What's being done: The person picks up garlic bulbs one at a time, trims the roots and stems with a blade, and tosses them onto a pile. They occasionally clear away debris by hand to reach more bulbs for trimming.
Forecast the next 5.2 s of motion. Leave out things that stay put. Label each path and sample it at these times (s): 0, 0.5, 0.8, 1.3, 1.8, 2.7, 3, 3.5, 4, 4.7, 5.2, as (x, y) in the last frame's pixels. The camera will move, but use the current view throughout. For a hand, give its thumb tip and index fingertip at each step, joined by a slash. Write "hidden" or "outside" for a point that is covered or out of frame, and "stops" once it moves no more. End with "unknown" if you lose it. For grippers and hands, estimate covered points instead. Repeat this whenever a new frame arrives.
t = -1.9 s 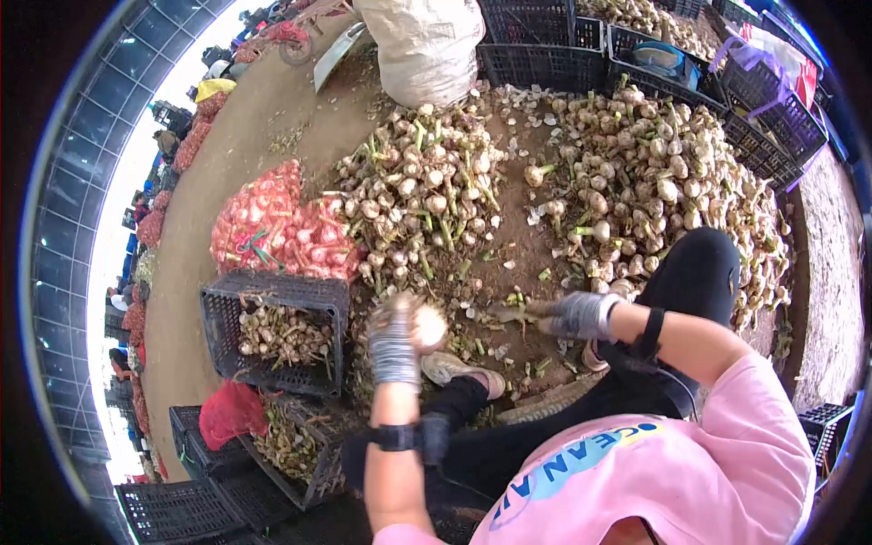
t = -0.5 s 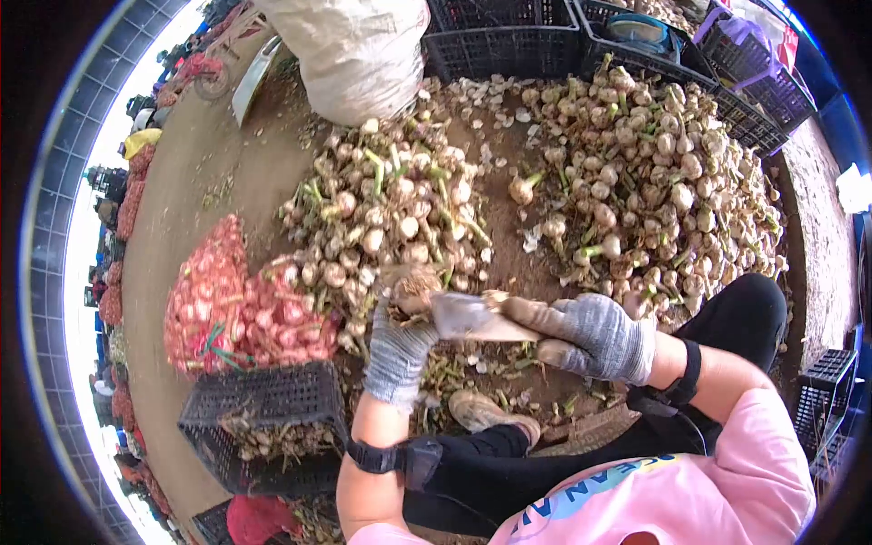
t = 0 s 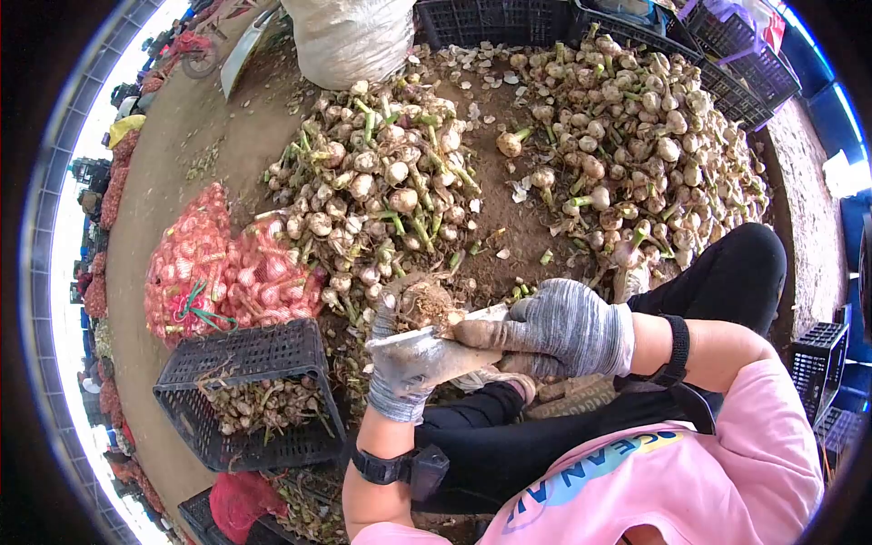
wide metal knife: (433, 349) (405, 346) (409, 345) (487, 253) (530, 263) (532, 271) (513, 253) (457, 343) (510, 253) (513, 297) (530, 223)
garlic bulb: (426, 305) (409, 304) (416, 310) (455, 320) (396, 308) hidden hidden hidden hidden hidden hidden
garlic bulb: hidden hidden hidden hidden hidden hidden (425, 258) (460, 300) (422, 291) (625, 144) hidden
left hand: (483, 344)/(453, 292) (468, 341)/(436, 295) (479, 339)/(447, 302) (476, 345)/(455, 310) (407, 280)/(406, 286) (395, 257)/(380, 254) (448, 271)/(431, 242) (525, 340)/(501, 294) (456, 292)/(427, 256) (474, 183)/(472, 162) (425, 200)/(376, 199)
right hand: (510, 368)/(459, 320) (475, 369)/(427, 328) (478, 357)/(429, 331) (530, 284)/(512, 247) (560, 280)/(550, 265) (562, 281)/(550, 266) (565, 284)/(541, 248) (530, 359)/(486, 313) (554, 291)/(529, 258) (537, 311)/(524, 313) (558, 253)/(548, 233)

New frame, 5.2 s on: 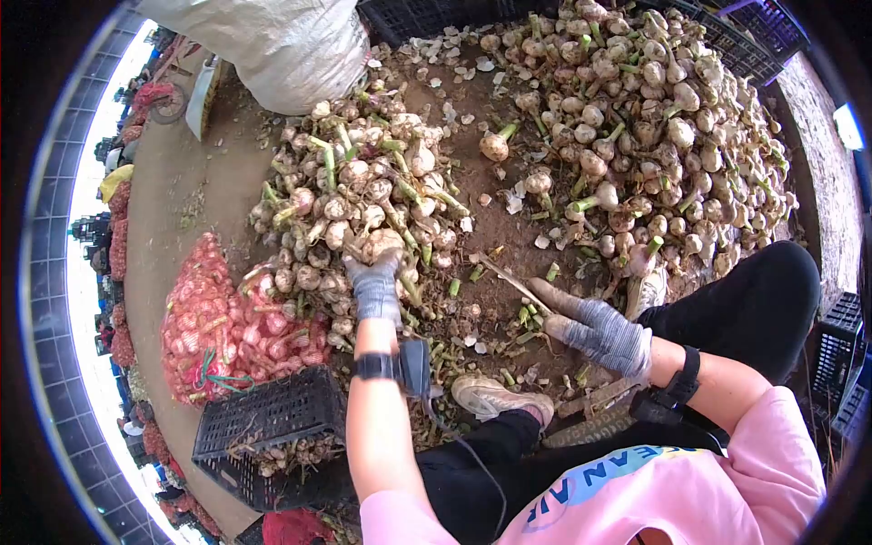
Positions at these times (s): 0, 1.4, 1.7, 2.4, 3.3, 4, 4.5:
wide metal knife: (515, 285) (475, 348) (457, 385) (534, 329) (442, 463) (527, 310) (508, 362)
garlic bulb: (383, 245) (448, 413) (464, 432) (659, 150) hidden hidden hidden
garlic bulb: hidden hidden hidden hidden (434, 393) (440, 423) (451, 447)
left hand: (400, 251)/(351, 252) (471, 442)/(458, 393) (499, 449)/(483, 445) (398, 281)/(380, 281) (490, 418)/(456, 369) (485, 437)/(418, 398) (486, 458)/(476, 449)
right hand: (550, 326)/(540, 287) (539, 383)/(508, 334) (535, 396)/(512, 361) (571, 340)/(557, 321) (519, 467)/(466, 436) (567, 338)/(552, 299) (564, 375)/(548, 349)

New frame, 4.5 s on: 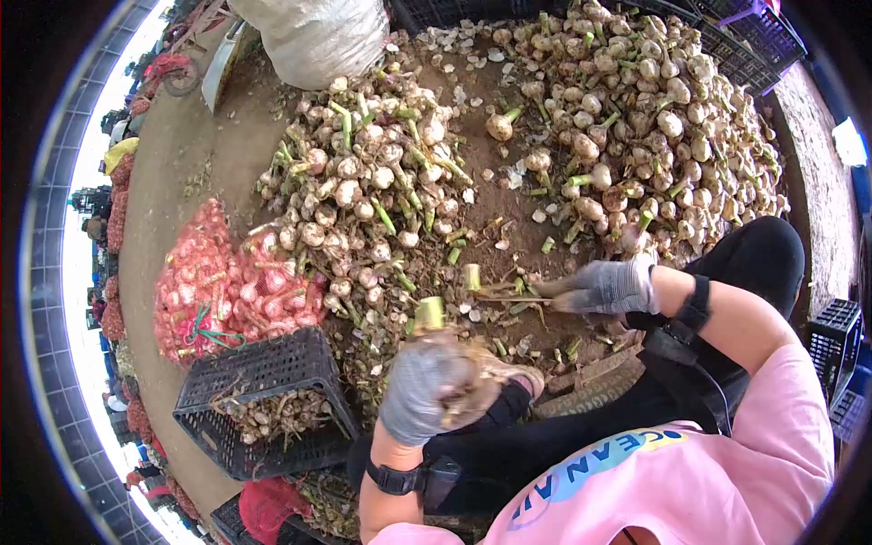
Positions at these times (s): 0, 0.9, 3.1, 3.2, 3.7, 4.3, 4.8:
wide metal knife: (507, 297) (520, 262) (537, 297) (533, 293) (514, 277) (457, 335) (440, 375)
garlic bulb: (347, 193) (359, 194) (450, 269) (551, 145) hidden hidden hidden
garlic bulb: hidden hidden hidden hidden hidden (427, 296) (445, 325)
left hand: (485, 381)/(474, 372) (372, 194)/(358, 191) (445, 253)/(440, 235) (538, 280)/(493, 171) (327, 234)/(307, 223) (448, 324)/(444, 286) (498, 347)/(473, 303)
right hand: (560, 307)/(544, 291) (554, 271)/(544, 261) (571, 301)/(560, 289) (558, 311)/(546, 300) (548, 281)/(535, 267) (534, 360)/(491, 298) (519, 370)/(463, 342)

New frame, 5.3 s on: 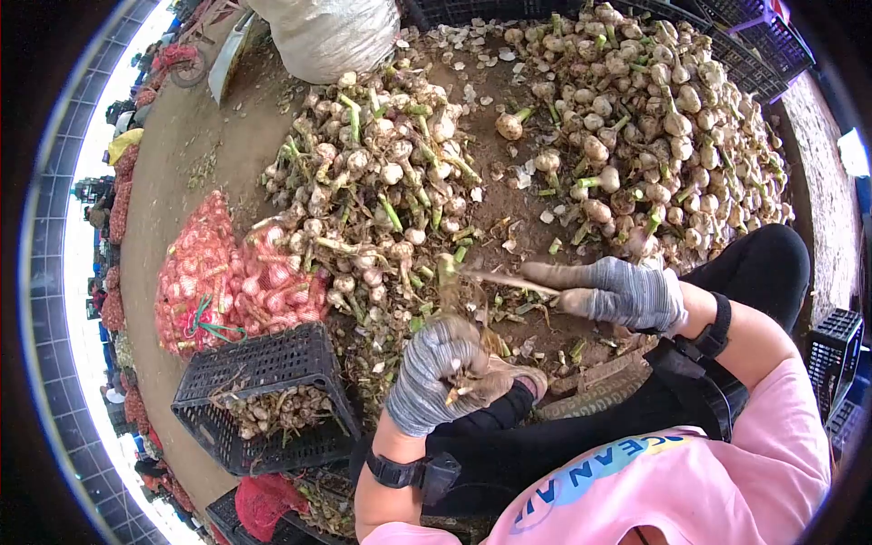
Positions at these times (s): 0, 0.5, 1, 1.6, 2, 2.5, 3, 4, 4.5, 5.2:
wide metal knife: (507, 281) (537, 303) (519, 258) (466, 347) (456, 382) (478, 306) (547, 297) (520, 264) (448, 373) (512, 249)
garlic bulb: (461, 357) (468, 255) hidden hidden hidden hidden hidden hidden hidden hidden
garlic bulb: hidden hidden hidden (441, 305) (457, 329) (459, 345) (442, 361) hidden hidden hidden
garlic bulb: hidden hidden hidden hidden hidden hidden hidden (390, 263) (454, 315) (479, 326)
left hand: (502, 378)/(486, 354) (440, 252)/(437, 230) (409, 241)/(382, 246) (467, 330)/(453, 296) (523, 364)/(491, 311) (482, 360)/(443, 298) (488, 367)/(475, 357) (365, 249)/(390, 258) (512, 358)/(495, 305) (477, 335)/(474, 311)
right hand: (568, 303)/(532, 272) (563, 313)/(553, 302) (555, 267)/(545, 263) (544, 366)/(498, 308) (538, 368)/(479, 352) (549, 333)/(518, 273) (583, 303)/(569, 287) (559, 284)/(547, 261) (526, 381)/(477, 354) (564, 283)/(541, 241)

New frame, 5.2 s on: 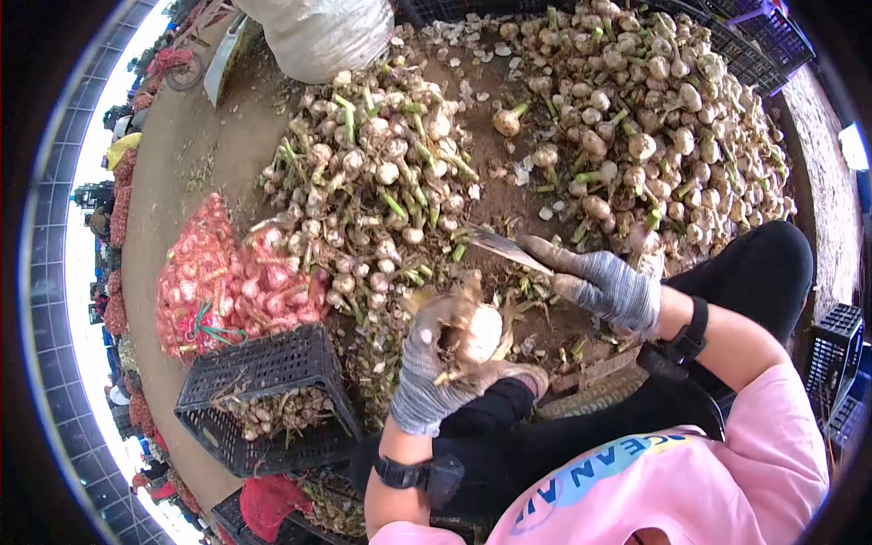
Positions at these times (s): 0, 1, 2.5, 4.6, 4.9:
wide metal knife: (507, 251) (513, 296) (480, 371) (471, 358) (458, 393)
garlic bulb: hidden (345, 266) (464, 331) hidden hidden
garlic bulb: hidden hidden hidden (459, 308) (464, 328)
left hand: (471, 340)/(468, 315) (360, 259)/(347, 256) (508, 352)/(471, 309) (528, 354)/(506, 301) (526, 367)/(506, 319)
right hand: (560, 285)/(537, 242) (545, 303)/(531, 286) (553, 358)/(505, 340) (560, 381)/(506, 339) (547, 405)/(492, 372)

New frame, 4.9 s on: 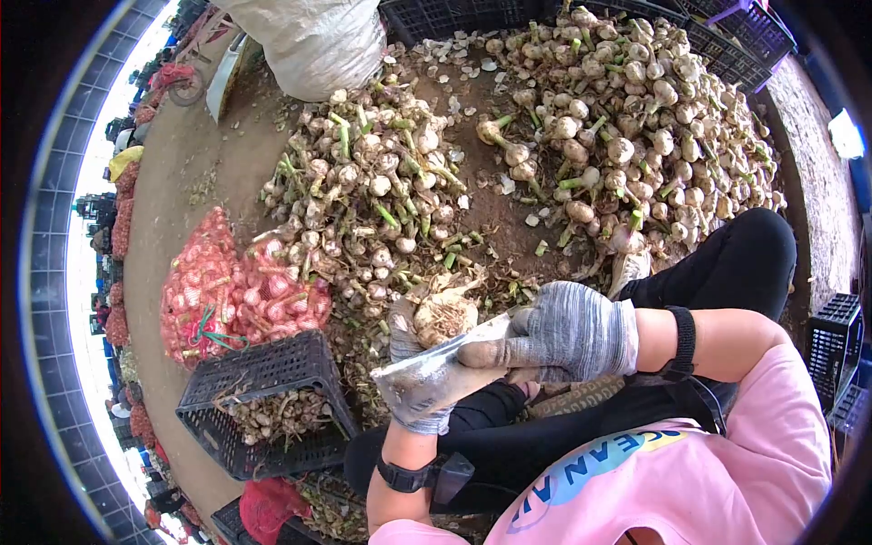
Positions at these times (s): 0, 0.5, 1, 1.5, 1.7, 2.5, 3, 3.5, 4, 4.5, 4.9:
wide metal knife: (436, 372) (497, 250) (452, 339) (435, 351) (419, 354) (494, 241) (537, 286) (529, 277) (520, 269) (459, 286) (443, 345)
garlic bulb: (444, 317) (453, 327) (436, 308) (424, 313) (417, 314) (448, 323) (445, 352) (561, 115) hidden hidden hidden
garlic bulb: hidden hidden hidden hidden hidden hidden hidden hidden hidden (409, 264) (419, 304)
left hand: (504, 354)/(483, 309) (480, 332)/(439, 286) (469, 334)/(445, 291) (467, 347)/(441, 303) (485, 349)/(454, 296) (463, 345)/(433, 301) (480, 355)/(457, 356) (541, 183)/(516, 132) (393, 234)/(395, 238) (402, 271)/(394, 248) (454, 336)/(448, 293)
right hand: (521, 386)/(465, 351) (546, 273)/(525, 235) (524, 354)/(477, 314) (506, 367)/(454, 324) (496, 366)/(440, 329) (535, 273)/(519, 232) (564, 295)/(553, 279) (557, 297)/(546, 285) (555, 275)/(541, 264) (532, 311)/(488, 260) (521, 351)/(466, 318)

